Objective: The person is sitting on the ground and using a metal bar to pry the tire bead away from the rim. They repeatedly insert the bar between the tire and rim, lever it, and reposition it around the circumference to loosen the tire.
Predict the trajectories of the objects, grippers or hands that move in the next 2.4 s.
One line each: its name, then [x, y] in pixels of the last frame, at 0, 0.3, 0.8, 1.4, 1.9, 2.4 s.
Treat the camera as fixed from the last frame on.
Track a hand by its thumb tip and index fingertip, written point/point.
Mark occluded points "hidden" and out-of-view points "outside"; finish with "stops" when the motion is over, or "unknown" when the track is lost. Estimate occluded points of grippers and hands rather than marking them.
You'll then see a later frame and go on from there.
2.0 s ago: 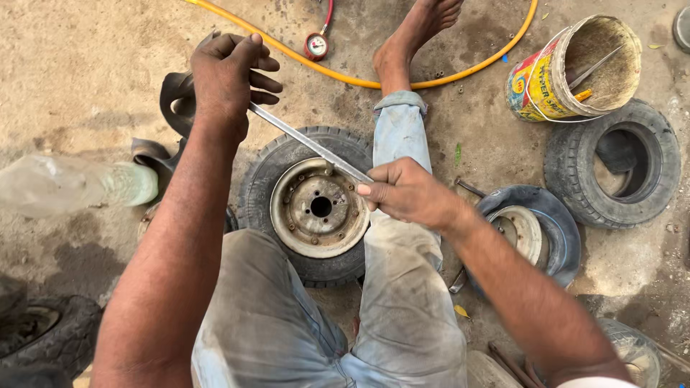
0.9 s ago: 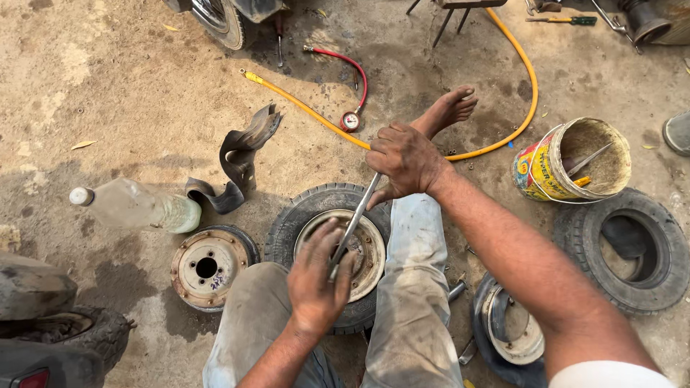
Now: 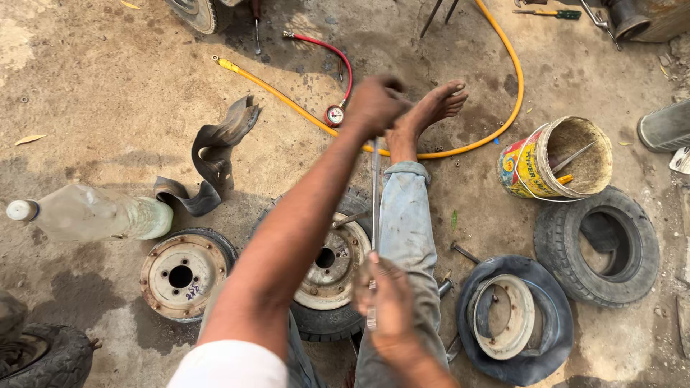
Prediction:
metal T-handle socket wrench: [375, 205] [352, 252] [341, 240] [351, 216] [352, 192] [365, 208]
left hand: [408, 107]/[401, 89] [413, 192]/[400, 131] [312, 278]/[295, 251] [278, 132]/[279, 133] [401, 86]/[391, 64] [353, 291]/[344, 232]
right hand: [373, 258]/[367, 284] [355, 273]/[329, 273] [356, 221]/[383, 180] [378, 248]/[405, 253] [334, 238]/[320, 252] [367, 173]/[371, 145]

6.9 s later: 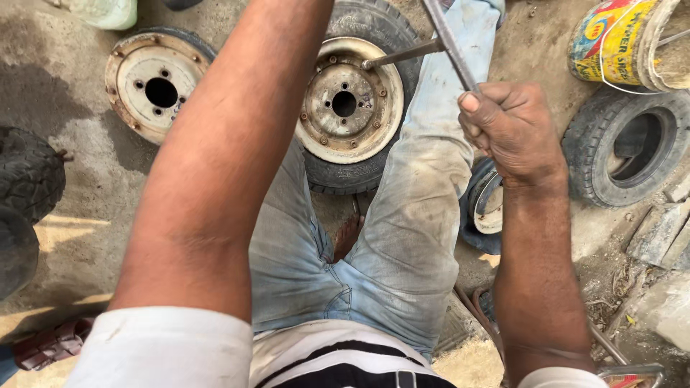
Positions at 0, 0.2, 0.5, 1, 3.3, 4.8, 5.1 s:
metal T-handle socket wrench: [444, 41] [444, 37] [428, 33] [451, 38] [441, 64] [543, 107] [471, 77]
right hand: [469, 93]/[473, 125] [453, 93]/[457, 125] [419, 54]/[428, 51] [463, 48]/[473, 46] [448, 88]/[469, 75] [341, 229]/[342, 201] [347, 196]/[348, 187]

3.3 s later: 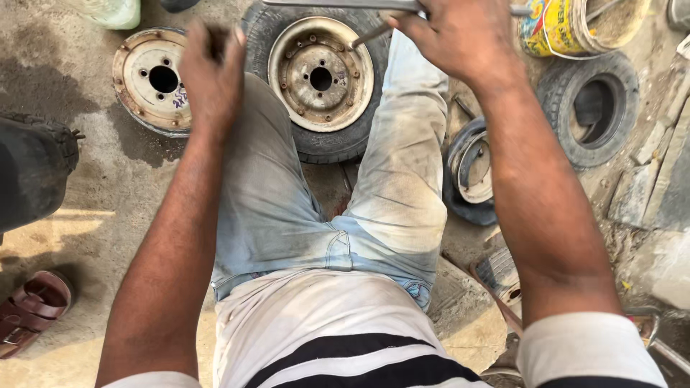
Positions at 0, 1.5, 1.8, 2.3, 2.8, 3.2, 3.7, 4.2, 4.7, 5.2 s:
metal T-handle socket wrench: [397, 9] [493, 35] [419, 3] [415, 11] [440, 74] [386, 47] [455, 34] [414, 47] [486, 45] [404, 63]
left hand: [241, 38]/[242, 48] [462, 25]/[479, 8] [495, 46]/[458, 48] [435, 46]/outside [379, 119]/[391, 85] outside [375, 106]/[424, 39] outside [448, 68]/[490, 22] [328, 38]/[321, 47]
right hand: [406, 28]/[422, 15] [334, 181]/[331, 157] [337, 156]/[337, 150] [339, 147]/[335, 143] [511, 20]/[502, 21] [436, 116]/[427, 123] [429, 76]/[421, 79] [490, 92]/[470, 118] [329, 147]/[326, 125] outside/[493, 19]

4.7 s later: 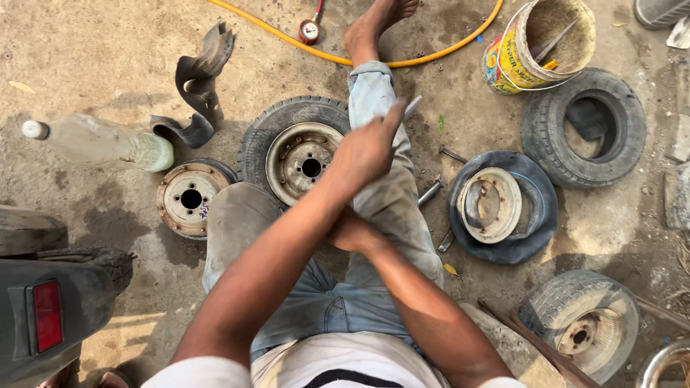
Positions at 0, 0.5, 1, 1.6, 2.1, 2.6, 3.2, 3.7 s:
metal T-handle socket wrench: [401, 116] [334, 150] [322, 122] [339, 135] [346, 156] [351, 174] [330, 130] [384, 118]
left hand: [379, 141]/[397, 101] [271, 150]/[271, 157] [438, 96]/[442, 75] [283, 142]/[283, 150] [414, 73]/[410, 48] [302, 215]/[298, 197] [322, 21]/[317, 21] [356, 144]/[371, 110]
right hand: [311, 225]/[306, 208] [387, 82]/[395, 99] [272, 193]/[280, 200] [401, 70]/[399, 85] [313, 207]/[322, 222] [395, 157]/[388, 160] [348, 189]/[358, 201] [342, 201]/[343, 202]

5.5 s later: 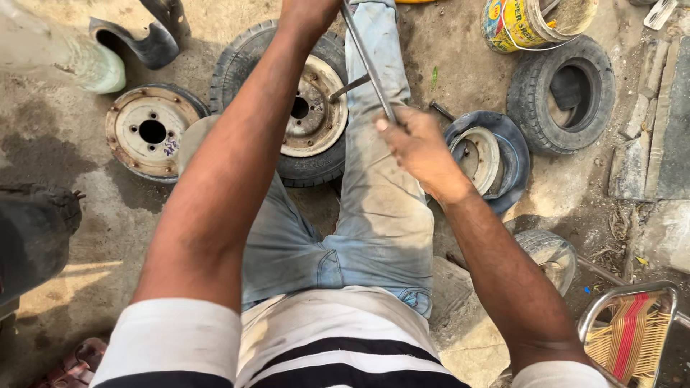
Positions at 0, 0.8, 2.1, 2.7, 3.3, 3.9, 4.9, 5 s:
metal T-handle socket wrench: [371, 73] [270, 102] [273, 5] [246, 76] [342, 7] [326, 114] hidden hidden
left hand: outside [274, 112]/[276, 110] [266, 64]/[255, 35] [170, 98]/[164, 97] [339, 67]/[338, 19] [326, 182]/[321, 122] [341, 11]/outside [332, 55]/[330, 12]
right hand: [382, 120]/[384, 129] [325, 140]/[326, 131] [341, 98]/[343, 94] outside/[317, 16] [285, 88]/[290, 108] [362, 56]/[363, 64] [247, 227]/[243, 201] [266, 232]/[260, 212]

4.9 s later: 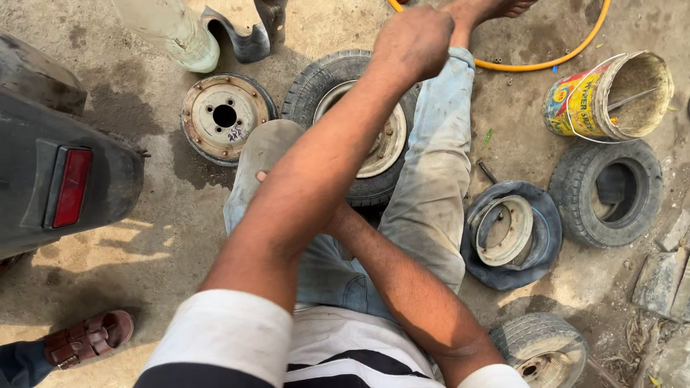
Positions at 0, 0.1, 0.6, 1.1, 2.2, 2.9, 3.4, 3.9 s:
metal T-handle socket wrench: hidden hidden [354, 125] hidden hidden [351, 145] [322, 89] [391, 58]
left hand: [428, 35]/[434, 23] [411, 71]/[424, 33] [287, 176]/[279, 164] [428, 54]/[416, 48] [432, 73]/[436, 45] [299, 184]/[285, 161] outside [363, 113]/[377, 47]
right hand: [282, 202]/[286, 176] [294, 213]/[294, 193] [420, 51]/[413, 77] [256, 197]/[260, 196] [276, 221]/[286, 221] [410, 77]/[408, 93] [339, 180]/[354, 198] [348, 182]/[362, 179]

